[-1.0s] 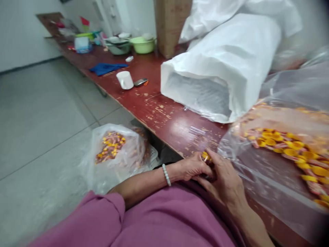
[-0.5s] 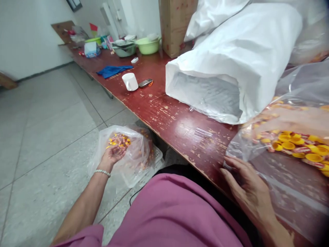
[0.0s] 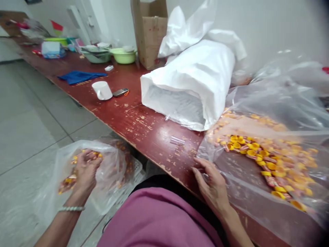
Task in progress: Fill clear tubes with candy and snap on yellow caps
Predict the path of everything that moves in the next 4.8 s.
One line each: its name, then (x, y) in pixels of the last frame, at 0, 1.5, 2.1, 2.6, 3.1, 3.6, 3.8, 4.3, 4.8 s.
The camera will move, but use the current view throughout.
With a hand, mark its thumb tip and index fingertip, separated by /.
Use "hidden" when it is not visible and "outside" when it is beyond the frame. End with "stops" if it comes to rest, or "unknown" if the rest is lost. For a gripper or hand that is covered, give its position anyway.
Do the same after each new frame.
bunch of clear tubes: (177, 141) (178, 145) (175, 144) (183, 151) (183, 153) (190, 158) (191, 162) (194, 168) (193, 162)
yellow cap with candy: hidden hidden hidden hidden hidden (246, 171) (244, 168) (211, 172) (204, 163)
left hand: (104, 158)/(98, 151) (189, 153)/(189, 144) (180, 150)/(175, 143) (195, 158)/(186, 150) (197, 162)/(189, 152) (205, 171)/(197, 160) (207, 177)/(201, 166) (208, 182)/(204, 174) (208, 176)/(201, 165)
right hand: (196, 169)/(194, 159) (184, 155)/(181, 146) (180, 150)/(179, 143) (252, 170)/(246, 160) (261, 182)/(262, 175) (243, 171)/(241, 167) (245, 170)/(240, 164) (223, 181)/(213, 171) (243, 165)/(238, 157)

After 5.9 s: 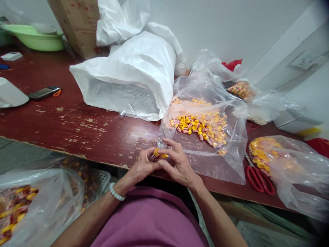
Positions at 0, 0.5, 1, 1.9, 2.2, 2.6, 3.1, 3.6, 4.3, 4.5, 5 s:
bunch of clear tubes: (158, 156) (157, 156) (157, 158) (150, 157) (143, 156) hidden hidden hidden hidden hidden hidden
bunch of clear tubes: hidden hidden hidden hidden hidden hidden hidden (119, 115) (122, 119) (121, 123) (110, 102)
left hand: (165, 165)/(161, 159) (165, 164)/(161, 158) (165, 165)/(165, 160) (162, 169)/(163, 158) (150, 164)/(150, 157) (7, 217)/outside outside (111, 119)/(116, 113) (122, 123)/(126, 116) (122, 127)/(126, 122) (112, 106)/(114, 101)
right hand: (163, 157)/(161, 148) (181, 137)/(178, 135) (158, 160)/(156, 151) (147, 173)/(152, 147) (145, 177)/(151, 142) (173, 146)/(176, 138) (170, 147)/(171, 141) stops

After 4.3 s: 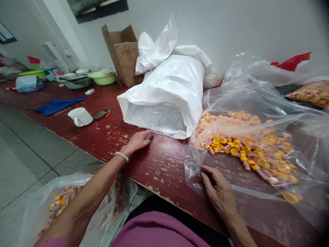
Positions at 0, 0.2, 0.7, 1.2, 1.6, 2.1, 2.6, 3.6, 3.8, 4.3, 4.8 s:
bunch of clear tubes: (149, 137) (148, 141) (141, 121) (145, 123) (146, 130) (143, 132) (157, 123) (174, 164) (183, 176) (181, 176) (180, 174)
yellow cap with candy: hidden hidden hidden hidden hidden hidden hidden (215, 155) (204, 169) (191, 177) (190, 171)
left hand: (149, 141)/(153, 133) (149, 145)/(153, 139) (142, 124)/(144, 120) (143, 125)/(149, 123) (143, 131)/(148, 129) (149, 133)/(142, 133) (162, 123)/(156, 122) (185, 173)/(182, 163) (195, 189)/(192, 177) (193, 186)/(189, 177) (190, 183)/(189, 173)
right hand: (203, 174)/(200, 167) (204, 175)/(200, 167) (203, 174)/(200, 167) (203, 173)/(200, 167) (203, 173)/(200, 167) (204, 174)/(200, 167) (205, 174)/(200, 168) (216, 158)/(214, 152) (203, 174)/(203, 164) (187, 194)/(189, 179) (208, 147)/(204, 143)

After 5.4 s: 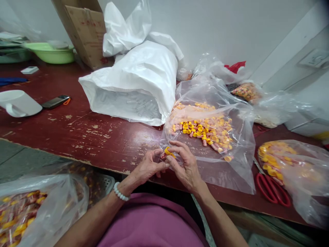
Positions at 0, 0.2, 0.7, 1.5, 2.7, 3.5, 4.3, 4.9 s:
bunch of clear tubes: (162, 156) (162, 156) (163, 155) (164, 161) (97, 179) hidden hidden hidden
left hand: (172, 165)/(169, 161) (167, 165)/(168, 159) (170, 162)/(168, 158) (174, 171)/(169, 170) (106, 183)/(108, 178) unknown
right hand: (169, 157)/(168, 153) (161, 166)/(161, 156) (203, 139)/(203, 137) (168, 160)/(166, 157) (130, 183)/(132, 153) (149, 145)/(145, 141) (157, 119)/(153, 118) (152, 118)/(151, 111)

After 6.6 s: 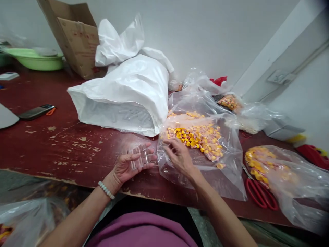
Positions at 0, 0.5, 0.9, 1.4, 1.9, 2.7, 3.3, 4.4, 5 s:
bunch of clear tubes: (139, 157) (147, 159) (153, 163) (153, 163) (152, 162) (158, 169) (154, 168) (154, 172) (142, 172)
yellow cap with candy: hidden hidden (167, 152) (158, 161) (159, 160) hidden hidden hidden hidden
left hand: (140, 155)/(148, 144) (156, 165)/(157, 155) (163, 169)/(162, 162) (165, 168)/(162, 162) (163, 168)/(160, 161) (165, 175)/(166, 169) (159, 173)/(160, 165) (158, 175)/(165, 170) (153, 184)/(158, 175)
right hand: (166, 146)/(163, 142) (182, 141)/(183, 140) (168, 153)/(170, 151) (160, 171)/(160, 161) (184, 144)/(184, 143) (170, 172)/(157, 169) (180, 142)/(179, 141) (163, 180)/(150, 173) (138, 190)/(137, 166)

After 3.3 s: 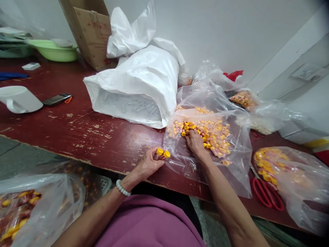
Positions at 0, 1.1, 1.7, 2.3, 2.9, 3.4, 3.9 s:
bunch of clear tubes: (161, 156) (161, 161) (150, 159) outside hidden hidden hidden
bunch of clear tubes: hidden hidden hidden hidden hidden (153, 118) (153, 129)
left hand: (166, 162)/(167, 155) (164, 164)/(171, 160) (160, 171)/(165, 163) (37, 197)/(28, 196) unknown
right hand: (188, 136)/(186, 135) (170, 168)/(158, 160) (146, 175)/(146, 152) (123, 175)/(116, 166) (156, 116)/(155, 111) (154, 120)/(152, 116) (153, 132)/(150, 129)

